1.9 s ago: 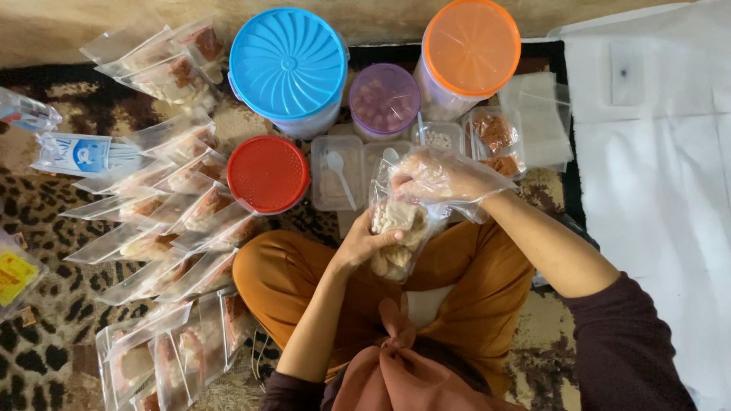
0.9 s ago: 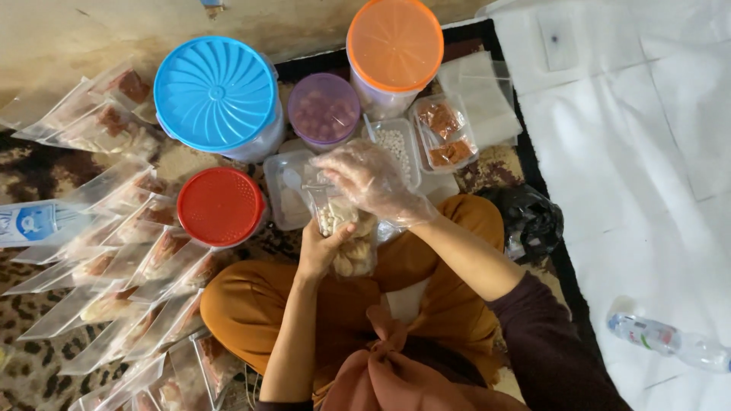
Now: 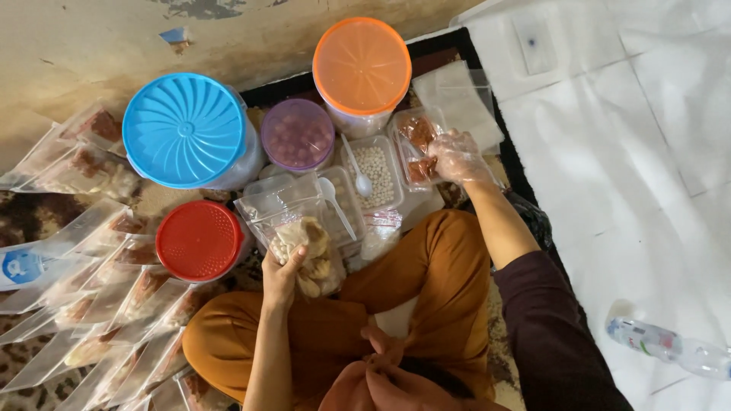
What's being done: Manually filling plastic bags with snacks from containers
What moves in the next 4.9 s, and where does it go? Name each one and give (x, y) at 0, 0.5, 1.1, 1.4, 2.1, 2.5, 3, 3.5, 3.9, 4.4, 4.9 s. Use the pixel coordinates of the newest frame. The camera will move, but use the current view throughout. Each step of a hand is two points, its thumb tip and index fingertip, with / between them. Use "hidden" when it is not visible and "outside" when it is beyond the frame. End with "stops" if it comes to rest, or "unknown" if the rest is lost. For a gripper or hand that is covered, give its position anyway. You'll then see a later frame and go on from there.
small sachet of red seasoning: hidden (429, 134) (421, 148) (419, 148) (417, 149) (423, 152) (429, 150) (428, 153) (427, 157) (425, 151) (410, 168)
right hand: (433, 161)/(432, 158) (419, 152)/(437, 131) (423, 150)/(424, 144) (426, 143)/(429, 143) (437, 165)/(418, 143) (428, 151)/(439, 154) (432, 143)/(438, 148) (436, 155)/(444, 144) (431, 145)/(434, 151) (433, 148)/(434, 151) (409, 164)/(416, 158)

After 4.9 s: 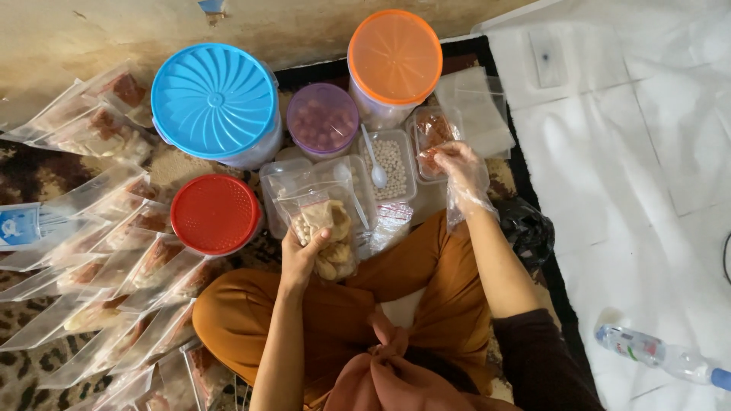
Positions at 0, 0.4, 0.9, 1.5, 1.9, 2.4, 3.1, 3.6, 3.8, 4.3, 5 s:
clear zip bag of snacks: (322, 225) (321, 225) (320, 227) (321, 233) (328, 237) (330, 239) (339, 254) (342, 256) (337, 252) (342, 257) (335, 256)
small sachet of red seasoning: (433, 159) (433, 161) (422, 154) (323, 158) (308, 186) (333, 225) (351, 254) (353, 262) (347, 257) (344, 268) (341, 265)
left hand: (334, 226)/(317, 223) (333, 227)/(316, 223) (331, 229)/(316, 223) (333, 236)/(317, 223) (341, 240)/(326, 223) (339, 245)/(327, 230) (329, 235)/(337, 235) (331, 232)/(338, 248) (325, 229)/(334, 245) (332, 231)/(338, 251) (327, 228)/(333, 249)
right hand: (432, 155)/(439, 149) (435, 146)/(434, 150) (421, 165)/(426, 146) (334, 158)/(324, 152) (316, 184)/(305, 185) (325, 221)/(322, 222) (352, 242)/(342, 248) (364, 256)/(347, 260) (353, 255)/(343, 254) (360, 266)/(332, 270) (349, 262)/(320, 236)

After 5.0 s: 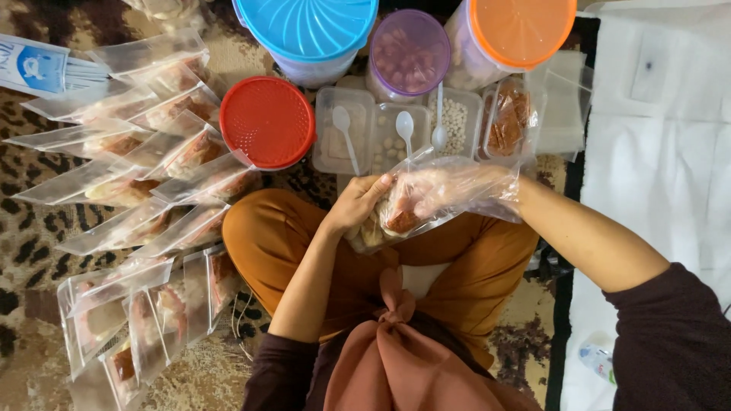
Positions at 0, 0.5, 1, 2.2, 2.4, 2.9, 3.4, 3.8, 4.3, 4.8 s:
clear zip bag of snacks: (388, 209) (392, 193) (397, 212) (422, 229) (419, 234) (423, 249) (419, 251) (414, 248) (414, 247) (424, 248)
small sachet of red seasoning: (402, 220) (409, 201) (417, 208) (435, 221) (435, 232) (441, 248) (438, 252) hidden hidden hidden
left hand: (391, 177)/(387, 201) (377, 164)/(390, 176) (408, 205)/(407, 179) (402, 190)/(410, 186) (390, 190)/(393, 191) (387, 209)/(405, 212) (382, 209)/(392, 208) (385, 212)/(394, 210) (381, 210)/(391, 209) (409, 225)/(403, 219)
right hand: (415, 221)/(385, 184) (409, 182)/(413, 178) (417, 175)/(402, 170) (439, 195)/(439, 192) (442, 208)/(443, 204) (461, 208)/(455, 224) (464, 219)/(465, 224) (440, 229)/(447, 229) (449, 226)/(457, 225) (451, 221)/(465, 228)

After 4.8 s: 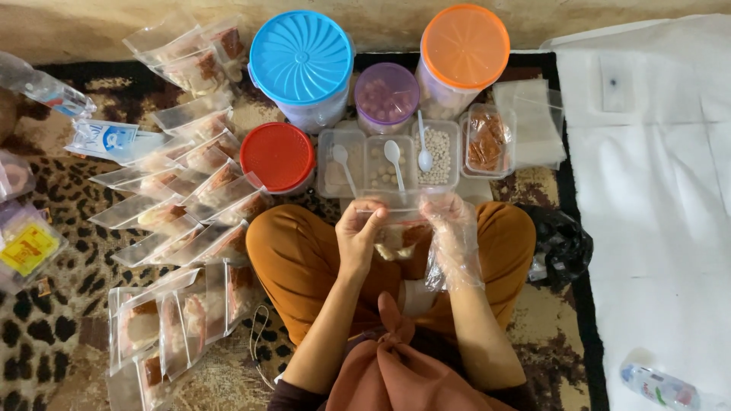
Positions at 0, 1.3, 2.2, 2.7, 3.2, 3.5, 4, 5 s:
clear zip bag of snacks: (397, 226) (397, 222) (397, 223) (394, 219) (389, 223) (382, 226) (390, 225) (414, 195)
left hand: (383, 208)/(379, 206) (399, 222)/(393, 215) (390, 216)/(388, 215) (370, 208)/(366, 217) (391, 214)/(385, 223) (387, 218)/(382, 228) (366, 206)/(363, 219) (415, 252)/(396, 206)
right hand: (415, 198)/(428, 204) (423, 208)/(431, 209) (419, 207)/(430, 211) (416, 209)/(424, 209) (394, 224)/(397, 219) (395, 232)/(402, 231) (421, 232)/(427, 234) (406, 186)/(415, 186)

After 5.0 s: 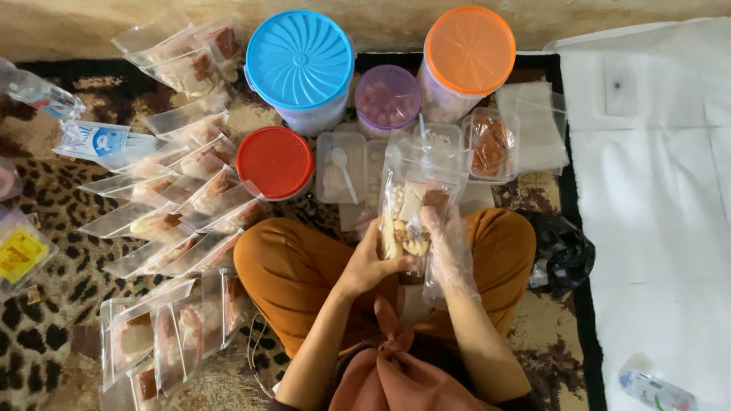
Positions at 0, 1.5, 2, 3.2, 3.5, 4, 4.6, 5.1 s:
clear zip bag of snacks: (417, 205) (424, 209) (438, 187) (426, 198) (412, 206) (395, 208) (409, 195) (403, 197)
small sachet of red seasoning: (434, 200) (432, 226) (456, 202) (446, 213) (432, 197) (410, 197) (426, 183) (420, 190)
left hand: (417, 264)/(398, 215) (369, 231)/(379, 228) (380, 236)/(379, 211) (363, 222)/(365, 229) (362, 216)/(357, 209) (361, 175)/(372, 187) (406, 230)/(396, 203) (398, 230)/(386, 202)
right hand: (409, 199)/(417, 197) (389, 235)/(402, 220) (414, 206)/(425, 205) (403, 223)/(410, 215) (422, 215)/(422, 219) (407, 180)/(407, 184) (451, 146)/(445, 149) (459, 130)/(444, 140)

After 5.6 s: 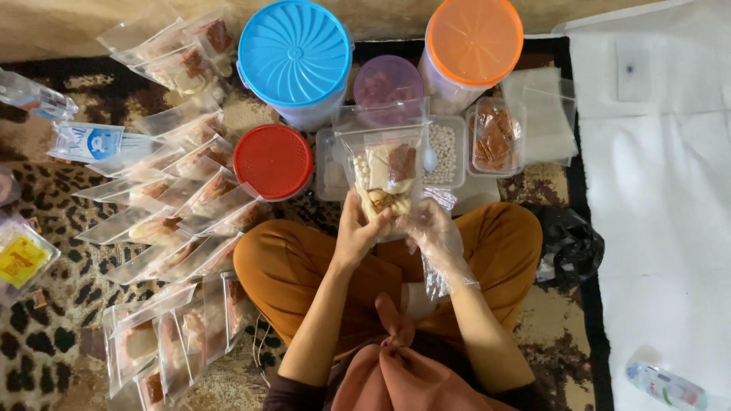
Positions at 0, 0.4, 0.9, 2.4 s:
clear zip bag of snacks: (385, 174) (388, 184) (416, 222) outside
small sachet of red seasoning: (401, 162) (403, 174) (433, 214) outside
left hand: (391, 211)/(373, 186) (395, 225)/(377, 199) (422, 243)/(410, 204) outside
right hand: (396, 220)/(409, 219) (437, 205)/(428, 212) (446, 186)/(456, 186) (415, 208)/(410, 208)

